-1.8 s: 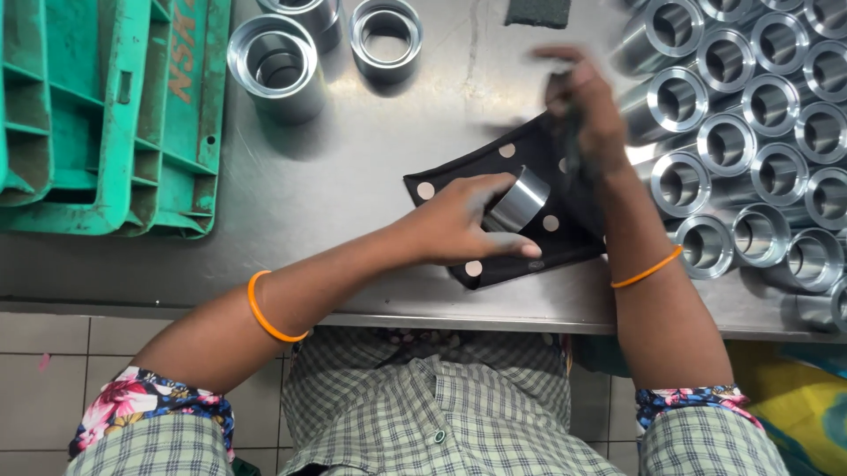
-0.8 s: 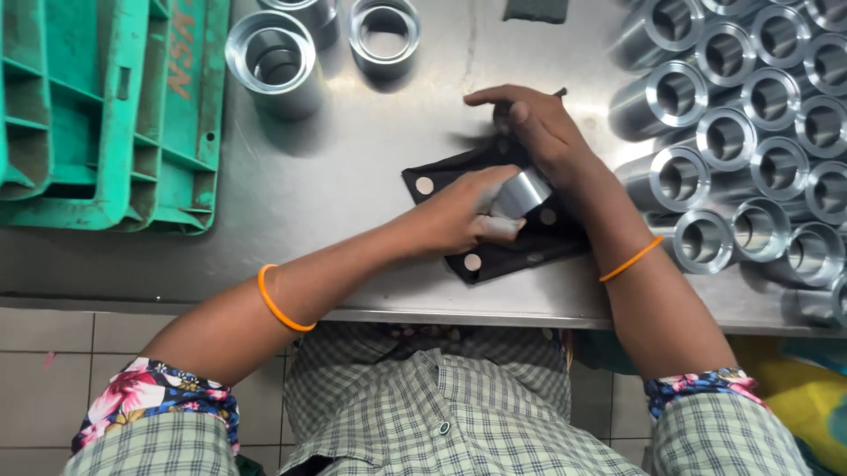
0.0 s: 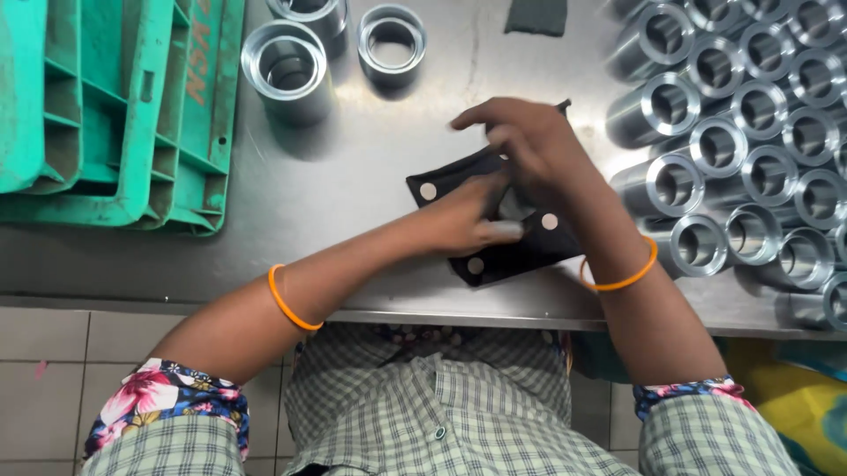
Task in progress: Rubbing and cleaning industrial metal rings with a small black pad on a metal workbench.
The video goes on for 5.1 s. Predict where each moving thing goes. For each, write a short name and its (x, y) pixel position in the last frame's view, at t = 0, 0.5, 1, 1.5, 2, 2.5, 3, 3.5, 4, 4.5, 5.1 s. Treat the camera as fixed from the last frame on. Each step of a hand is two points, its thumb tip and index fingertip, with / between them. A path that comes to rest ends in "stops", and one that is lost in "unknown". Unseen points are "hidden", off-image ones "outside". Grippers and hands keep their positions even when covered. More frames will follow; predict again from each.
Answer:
shiny steel ring: (513, 201) (502, 131) (512, 135) (481, 127) (450, 113) (459, 139) (406, 92) (379, 89) stops
shiny steel ring: hidden hidden hidden hidden hidden hidden (647, 133) (647, 133) (647, 133) (647, 133) (617, 128)
small dark scouring pad: hidden hidden hidden hidden hidden hidden hidden (570, 127) (565, 129) (545, 149) (535, 150)
left hand: (518, 236)/(525, 204) (513, 177)/(514, 142) (517, 188)/(515, 144) (462, 116)/(477, 125) (384, 72)/(450, 68) (450, 83)/(466, 81) (421, 88)/(410, 47) (344, 54)/(322, 59) (341, 40)/(318, 70) (323, 96)/(311, 65) (339, 51)/(317, 17)
right hand: (482, 133)/(462, 123) (520, 108)/(499, 86) (493, 139)/(487, 101) (506, 136)/(494, 91) (492, 146)/(482, 125) (521, 191)/(455, 165) (476, 147)/(467, 135) (478, 166)/(462, 151) (477, 170)/(462, 148) (525, 116)/(521, 99) (595, 114)/(624, 88)

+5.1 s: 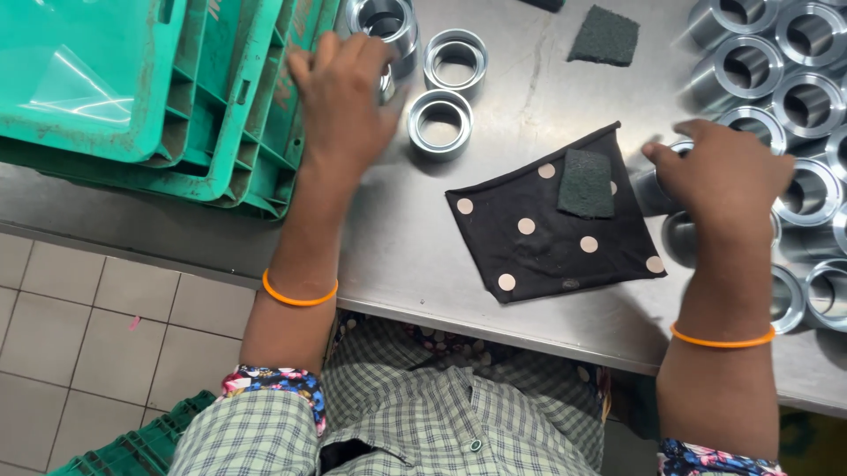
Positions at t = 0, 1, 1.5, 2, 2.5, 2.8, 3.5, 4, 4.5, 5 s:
shiny steel ring: (672, 169) (546, 150) (551, 155) (542, 177) (536, 215) (539, 220) (545, 216) (539, 212) (539, 224) (542, 215)
small dark scouring pad: (585, 184) hidden hidden hidden (601, 167) (531, 167) (548, 161) (544, 153) (548, 176) hidden
left hand: (407, 85)/(392, 57) (543, 205)/(544, 163) (539, 218)/(539, 171) (547, 215)/(549, 193) (542, 265)/(534, 220) (544, 249)/(544, 224) (529, 238)/(547, 208) (526, 236)/(548, 204) (529, 242)/(548, 206) (527, 245)/(527, 242)
right hand: (650, 153)/(684, 130) (541, 152)/(540, 114) (539, 166)/(525, 133) (585, 131)/(568, 116) (613, 87)/(590, 91) (522, 129)/(496, 142) (533, 102)/(513, 111) (534, 92)/(505, 110) (520, 104)/(501, 95) (474, 155)/(473, 123)

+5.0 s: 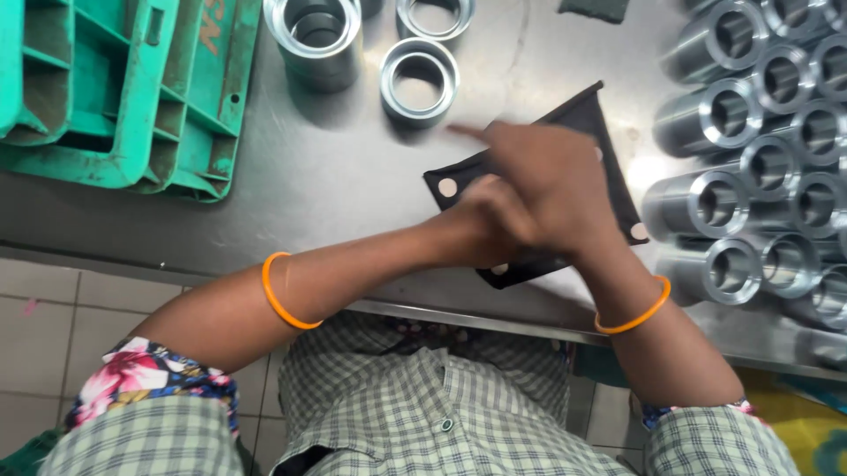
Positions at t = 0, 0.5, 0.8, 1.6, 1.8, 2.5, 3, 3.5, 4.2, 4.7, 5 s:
shiny steel ring: (539, 205) (544, 196) (547, 190) (554, 137) (551, 143) (525, 116) (481, 126) (463, 51) outside outside outside
shiny steel ring: hidden (686, 65) (686, 65) (686, 65) (686, 65) (686, 65) (686, 65) (686, 65) (685, 72) (645, 86) (555, 137)
left hand: (513, 232)/(515, 229) (526, 232)/(531, 227) (564, 226)/(553, 198) (553, 198)/(555, 148) (551, 201)/(554, 150) (519, 131)/(532, 129) (421, 50)/(521, 84) (512, 56)/(499, 22) (441, 19)/outside (555, 82)/outside (534, 144)/(535, 143)
right hand: (483, 145)/(472, 101) (498, 173)/(492, 117) (562, 86)/(556, 82) (544, 138)/(534, 92) (530, 146)/(544, 86) (536, 134)/(530, 93) (520, 197)/(510, 159) (530, 177)/(520, 170) (614, 99)/(628, 66) (631, 96)/(643, 39) (541, 128)/(557, 80)

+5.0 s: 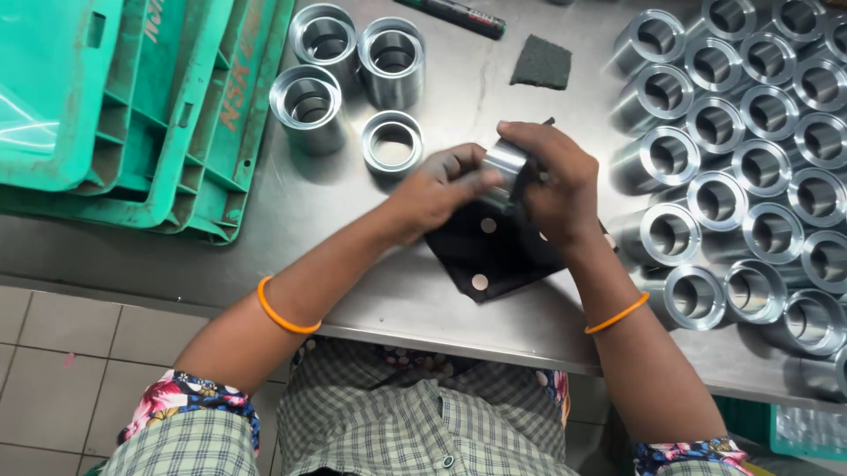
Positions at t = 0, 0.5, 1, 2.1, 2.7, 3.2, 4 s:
shiny steel ring: (507, 169) (522, 159) (516, 160) (456, 129) (454, 150) (416, 114) (381, 99)
small dark scouring pad: (566, 185) (566, 185) (566, 185) (566, 185) (566, 185) (545, 186) (558, 184)
left hand: (497, 178)/(502, 178) (515, 210)/(514, 163) (514, 208)/(516, 167) (409, 91)/(478, 128) (417, 89)/(477, 101) (421, 78)/(435, 83) (403, 141)/(413, 64)
right hand: (501, 165)/(506, 125) (515, 159)/(504, 138) (510, 155)/(523, 106) (467, 174)/(468, 120) (503, 208)/(451, 193) (523, 149)/(525, 138) (629, 142)/(676, 100)

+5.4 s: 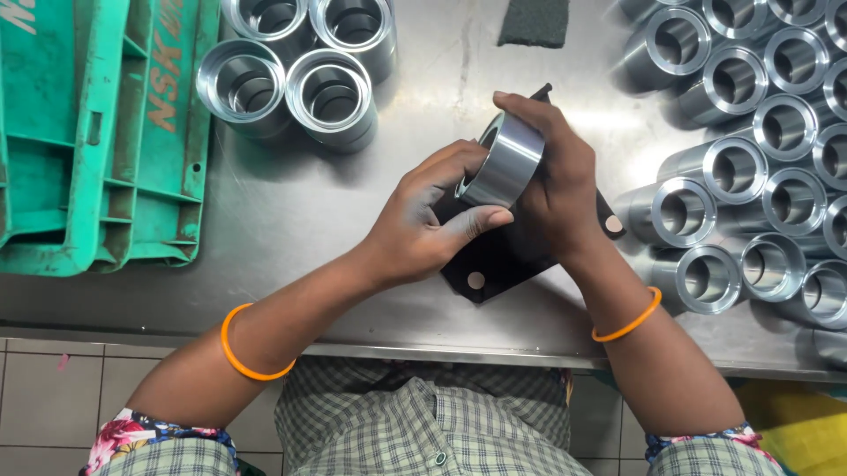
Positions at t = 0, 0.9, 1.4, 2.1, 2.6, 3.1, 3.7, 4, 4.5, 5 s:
shiny steel ring: (503, 161) (501, 199) (509, 204) (519, 199) (510, 201) (509, 199) (508, 197) (502, 214) (501, 212) (508, 206)
small dark scouring pad: hidden hidden (573, 153) (526, 141) hidden hidden (535, 131) hidden hidden hidden
left hand: (509, 225)/(512, 174) (511, 224)/(509, 200) (522, 254)/(516, 212) (519, 235)/(529, 202) (509, 227)/(524, 180) (512, 239)/(527, 199) (503, 246)/(526, 197) (493, 240)/(518, 179) (496, 237)/(517, 168) (499, 241)/(517, 198)
right hand: (498, 152)/(504, 100) (518, 122)/(508, 110) (623, 67)/(540, 102) (484, 95)/(469, 117) (439, 115)/(446, 113) (396, 189)/(405, 143) (531, 74)/(492, 92) (435, 166)/(441, 133) (436, 148)/(435, 121) (408, 201)/(423, 151)

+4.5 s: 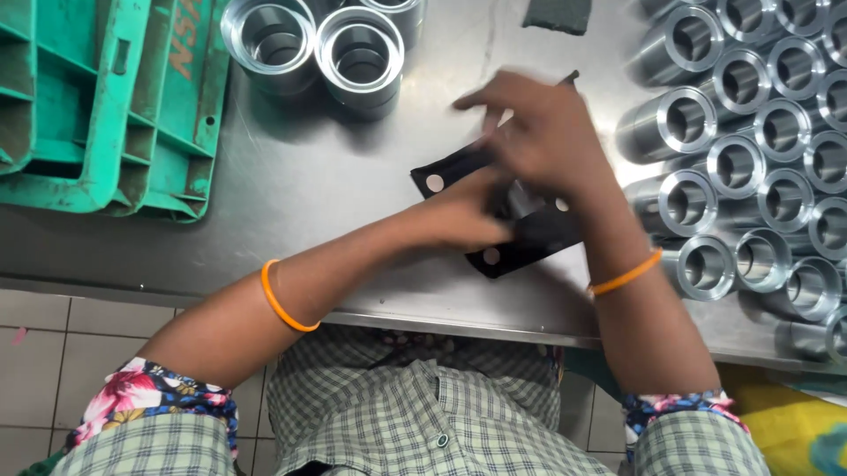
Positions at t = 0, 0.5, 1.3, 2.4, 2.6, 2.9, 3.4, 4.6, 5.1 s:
shiny steel ring: (521, 201) (527, 196) (536, 188) (530, 189) hidden hidden hidden (543, 136) (512, 119)
left hand: (511, 226)/(535, 160) (511, 231)/(527, 191) (519, 228)/(542, 159) (540, 218)/(541, 167) (547, 220)/(562, 185) (526, 213)/(538, 157) (521, 217)/(532, 174) (542, 197)/(544, 145) (518, 144)/(515, 143)
right hand: (465, 132)/(461, 106) (441, 181)/(451, 134) (579, 68)/(525, 101) (494, 85)/(480, 92) (476, 123)/(471, 100) (483, 107)/(465, 99) (431, 165)/(441, 127) (531, 140)/(519, 101) (519, 123)/(522, 74)

